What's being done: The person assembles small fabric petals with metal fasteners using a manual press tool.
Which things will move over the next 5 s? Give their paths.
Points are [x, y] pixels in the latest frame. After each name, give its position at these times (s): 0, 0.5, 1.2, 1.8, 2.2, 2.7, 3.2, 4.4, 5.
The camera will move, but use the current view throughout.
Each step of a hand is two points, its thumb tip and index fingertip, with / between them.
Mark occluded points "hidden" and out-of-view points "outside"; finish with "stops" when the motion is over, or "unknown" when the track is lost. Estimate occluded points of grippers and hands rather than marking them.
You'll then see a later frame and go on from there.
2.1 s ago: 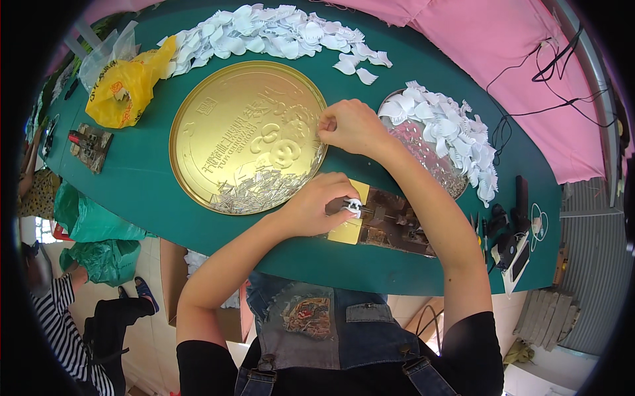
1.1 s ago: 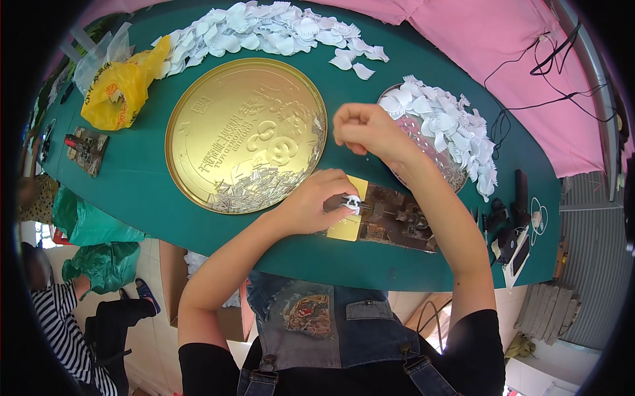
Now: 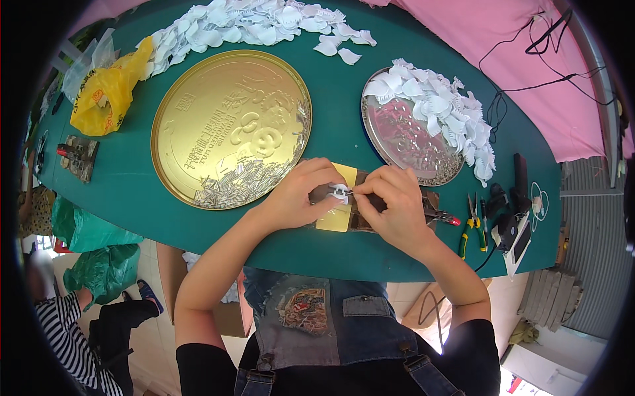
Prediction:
small metal spring: hidden hidden [393, 119] [337, 183] [351, 176] [345, 197] [339, 187] hidden hidden
right hand: [357, 196]/[360, 193] [403, 153]/[405, 144] [393, 123]/[396, 119] [348, 192]/[339, 182] [358, 183]/[350, 174] [357, 211]/[345, 201] [349, 193]/[338, 176] [351, 204]/[342, 197] [349, 201]/[340, 193]

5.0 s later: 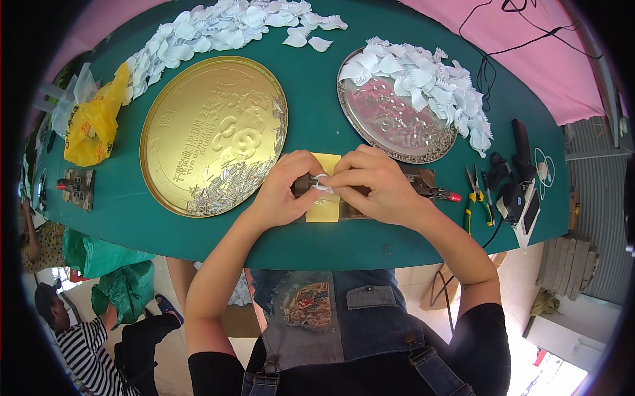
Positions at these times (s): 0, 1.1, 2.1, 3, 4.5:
left hand: [320, 193]/[319, 177] [323, 192]/[318, 179] [321, 194]/[317, 176] [322, 191]/[321, 180] [313, 196]/[299, 184]
right hand: [337, 190]/[326, 183] [341, 193]/[327, 185] [337, 190]/[336, 188] [414, 167]/[407, 154] [485, 347]/[478, 337]

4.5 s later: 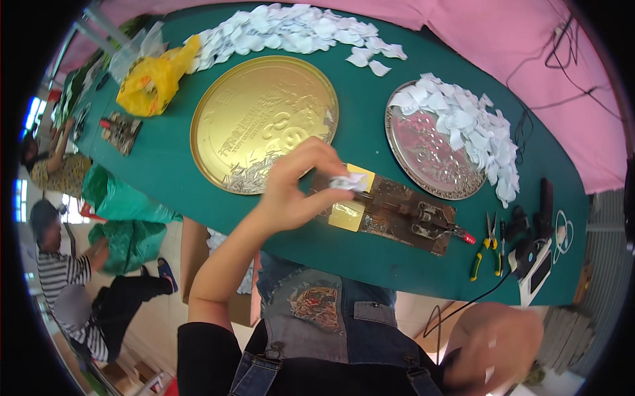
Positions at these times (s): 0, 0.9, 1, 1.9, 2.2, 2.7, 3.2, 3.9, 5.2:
white petal piece: [379, 68] [379, 68] [379, 68] [350, 219] [350, 210] [351, 196] stops
white petal piece: hidden hidden hidden hidden hidden [511, 176] [455, 157] [357, 189] [363, 193]
left hand: [343, 199]/[334, 185] [344, 88]/[353, 70] [356, 80]/[369, 67] [334, 220]/[335, 214] [339, 202]/[347, 199] [342, 197]/[348, 187] [342, 204]/[348, 187] [349, 205]/[364, 171] [348, 205]/[358, 193]
right hand: [465, 377]/[460, 367] outside outside [582, 267]/[579, 263] [506, 171]/[512, 165] [509, 176]/[516, 171] [461, 160]/[458, 152] [363, 198]/[360, 187] [319, 383]/outside

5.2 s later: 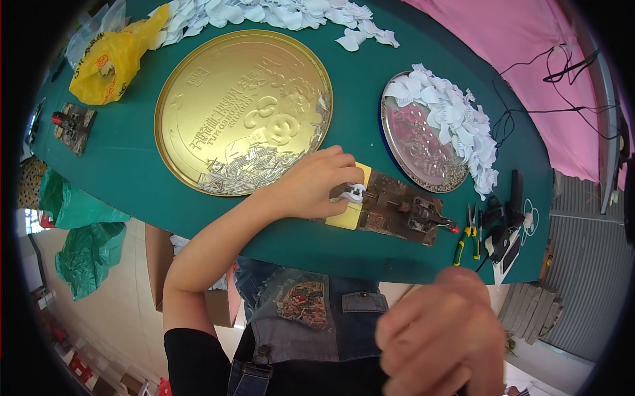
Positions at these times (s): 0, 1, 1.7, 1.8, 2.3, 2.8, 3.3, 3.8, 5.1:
small metal pin: hidden hidden [280, 132] [294, 127] [363, 191] [364, 192] hidden hidden hidden
small metal spring: hidden hidden hidden hidden hidden hidden hidden [441, 173] [389, 164]
right hand: outside [288, 145]/[292, 138] [292, 138]/[295, 134] [306, 137]/[310, 131] [369, 195]/[369, 190] [371, 199]/[376, 196] [403, 172]/[407, 160] [441, 177]/[446, 174] [394, 168]/[392, 165]

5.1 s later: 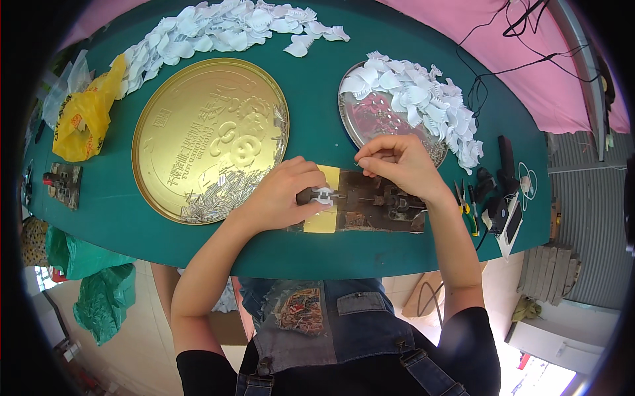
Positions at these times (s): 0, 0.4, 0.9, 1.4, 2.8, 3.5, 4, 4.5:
small metal spring: [357, 160] [330, 184] [338, 186] [340, 180] hidden hidden hidden hidden
right hand: [363, 164]/[360, 161] [339, 184]/[334, 178] [342, 183]/[341, 182] [343, 185]/[344, 179] [333, 215]/[324, 199] [330, 201]/[329, 193] [334, 210]/[330, 194] [330, 208]/[328, 198]

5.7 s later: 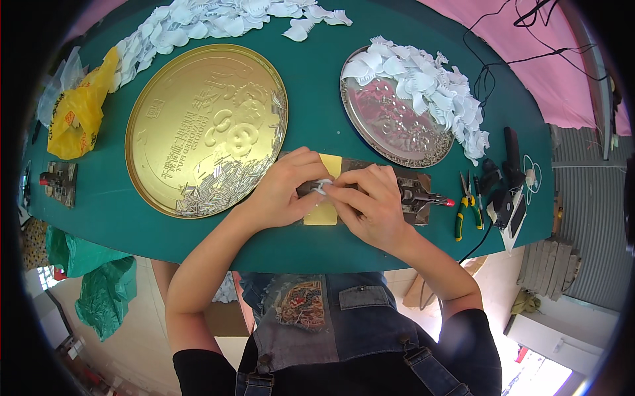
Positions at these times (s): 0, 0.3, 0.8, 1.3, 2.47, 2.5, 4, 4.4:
red-handled press lever: [449, 202] [449, 202] [449, 202] [449, 202] [480, 208] [476, 207] [471, 205] [467, 206]
right hand: [334, 199]/[330, 191] [385, 174]/[384, 166] [380, 194]/[377, 181] [351, 203]/[348, 192] [500, 198]/[476, 182] [497, 194]/[475, 181] [454, 205]/[453, 189] [473, 199]/[468, 185]

